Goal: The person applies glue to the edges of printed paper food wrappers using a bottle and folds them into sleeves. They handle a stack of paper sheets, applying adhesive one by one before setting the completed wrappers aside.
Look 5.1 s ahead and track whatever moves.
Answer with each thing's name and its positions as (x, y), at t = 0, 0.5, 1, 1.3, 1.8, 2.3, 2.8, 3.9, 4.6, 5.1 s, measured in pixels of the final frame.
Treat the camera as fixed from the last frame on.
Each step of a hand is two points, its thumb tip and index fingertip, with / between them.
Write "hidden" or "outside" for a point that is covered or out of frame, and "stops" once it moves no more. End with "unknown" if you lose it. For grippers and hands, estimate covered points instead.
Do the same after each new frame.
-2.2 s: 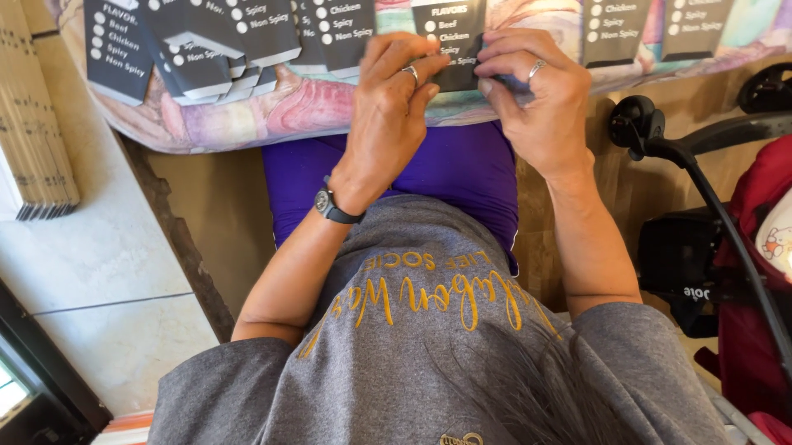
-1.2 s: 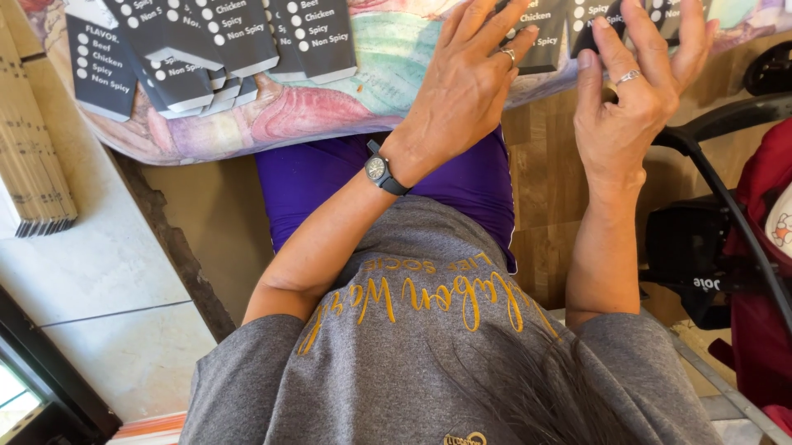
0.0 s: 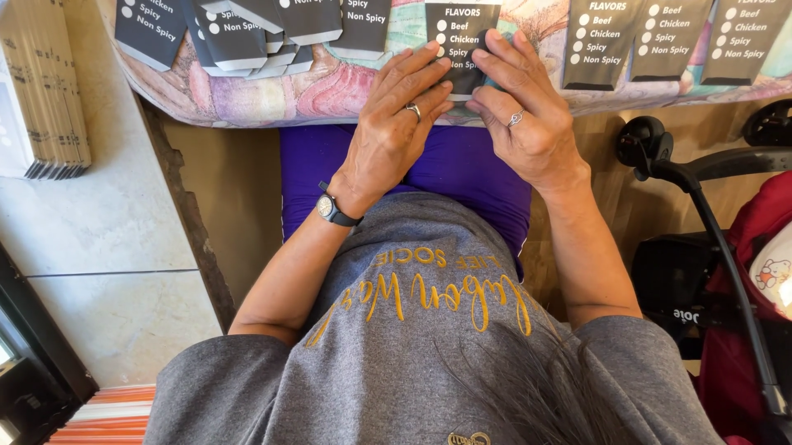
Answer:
black and white paper wrapper: (462, 47) (462, 48) (461, 52) (461, 51) (476, 43) (531, 42) (537, 41) (533, 33) stops
left hand: (454, 100)/(452, 86) (449, 97)/(447, 93) (443, 86)/(438, 92) (445, 82)/(441, 79) (446, 79)/(480, 50) (499, 72)/(538, 50) (486, 60)/(522, 33) (398, 55)/(400, 31) (440, 94)/(437, 83) (426, 80)/(440, 67)
right hand: (464, 94)/(477, 94) (464, 97)/(478, 94) (470, 82)/(483, 91) (471, 82)/(486, 85) (577, 69)/(571, 60) (590, 69)/(597, 54) (610, 70)/(635, 45) (445, 94)/(448, 66) (459, 84)/(463, 85) (481, 74)/(472, 75)

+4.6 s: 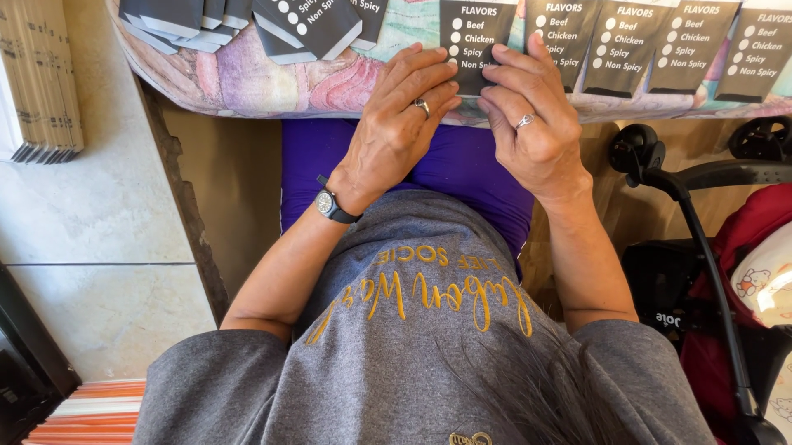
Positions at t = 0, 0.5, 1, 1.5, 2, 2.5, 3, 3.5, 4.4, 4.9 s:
black and white paper wrapper: (476, 46) (478, 47) (499, 50) (467, 29) stops
black and white paper wrapper: hidden hidden hidden hidden (381, 31) (420, 42) (422, 44) (422, 43) (421, 40) (420, 21)
left hand: (460, 98)/(459, 87) (446, 82)/(462, 71) (465, 81)/(489, 58) (364, 35)/outside outside (362, 38)/(378, 16) (417, 100)/(416, 77) (416, 94)/(416, 89) (380, 69)/(400, 72) unknown
right hand: (481, 89)/(485, 90) (503, 79)/(496, 81) (544, 80)/(553, 61) (522, 79)/(532, 54) (382, 103)/(387, 44) (449, 85)/(455, 56) (421, 96)/(433, 85) (429, 83)/(436, 88) (445, 73)/(434, 77) (442, 77)/(433, 80)

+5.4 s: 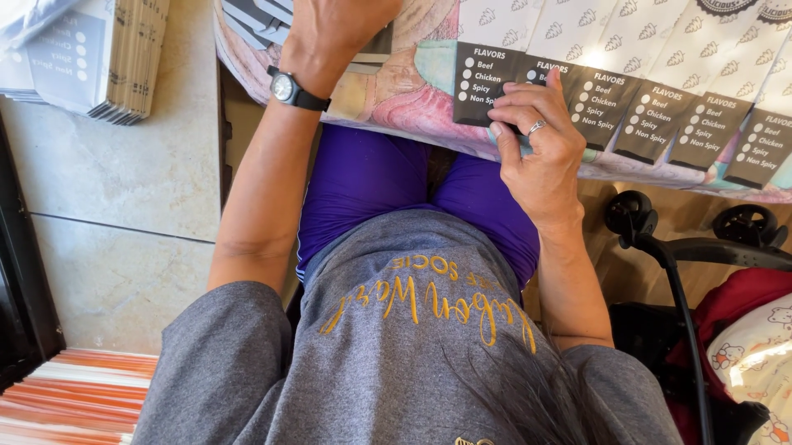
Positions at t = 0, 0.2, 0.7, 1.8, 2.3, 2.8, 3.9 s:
black and white paper wrapper: hidden hidden hidden hidden hidden (393, 43) (430, 62)
right hand: (496, 115)/(491, 118) (495, 115)/(491, 118) (497, 113)/(492, 117) (498, 113)/(491, 116) (499, 114)/(491, 117) (514, 115)/(481, 102) (419, 113)/(427, 110)

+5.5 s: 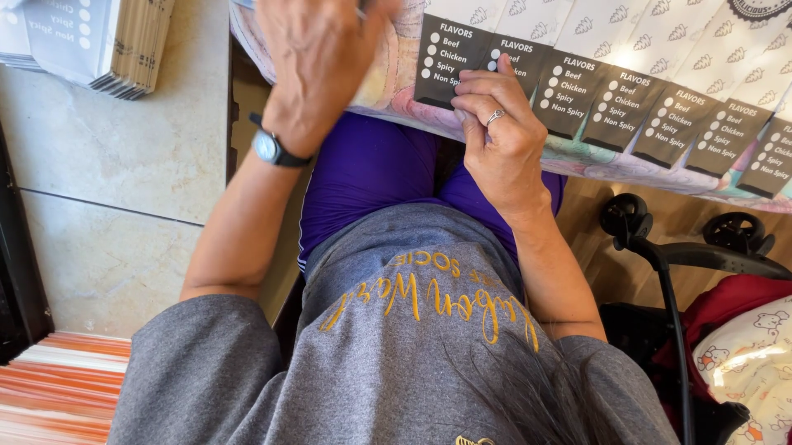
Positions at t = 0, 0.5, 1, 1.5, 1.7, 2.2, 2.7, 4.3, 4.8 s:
right hand: (469, 97)/(456, 103) (469, 98)/(444, 90) (399, 94)/(399, 78) (384, 83)/(390, 83) (390, 75)/(394, 81) (392, 82)/(392, 87) (397, 79)/(395, 85) (396, 83)/(394, 81) (395, 77)/(372, 60)

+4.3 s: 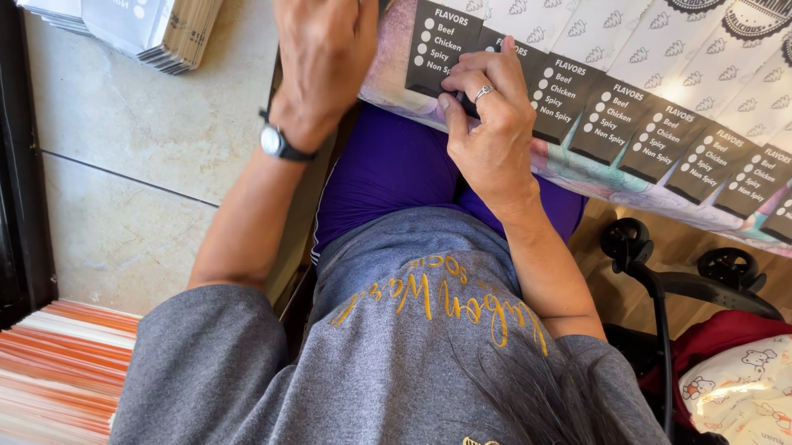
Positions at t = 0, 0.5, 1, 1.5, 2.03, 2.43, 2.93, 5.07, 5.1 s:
black and white paper wrapper: hidden (371, 34) (369, 40) (372, 41) (419, 31) (453, 15) stops
left hand: outside/(344, 26) (371, 67)/(365, 30) (353, 69)/(359, 54) (350, 52)/(353, 52) (368, 61)/(389, 59) (533, 96)/(569, 96) (771, 185)/(757, 199) unknown
right hand: (447, 91)/(449, 90) (450, 87)/(432, 68) (368, 70)/(378, 69) (381, 61)/(390, 71) (425, 67)/(409, 70) outside unknown

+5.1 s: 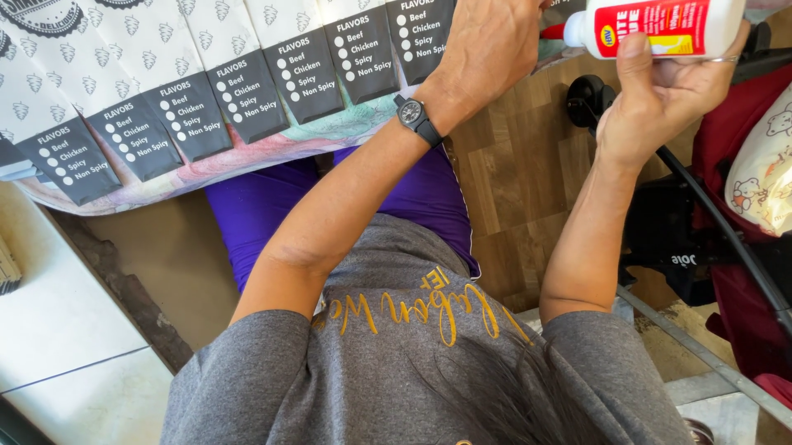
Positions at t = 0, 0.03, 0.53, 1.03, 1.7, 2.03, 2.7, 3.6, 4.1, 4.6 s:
white glue bottle with red nozzle: (653, 27) (655, 26) (664, 25) (646, 31) (634, 39) (581, 41) (596, 49) (546, 64) (557, 60) (448, 70)
right hand: (638, 30)/outside (637, 30)/outside (649, 23)/(750, 1) (631, 34)/(724, 7) (618, 47)/(711, 20) (566, 54)/(651, 12) (584, 59)/(664, 24) (536, 74)/(618, 37) (544, 67)/(616, 33) (448, 85)/(495, 38)

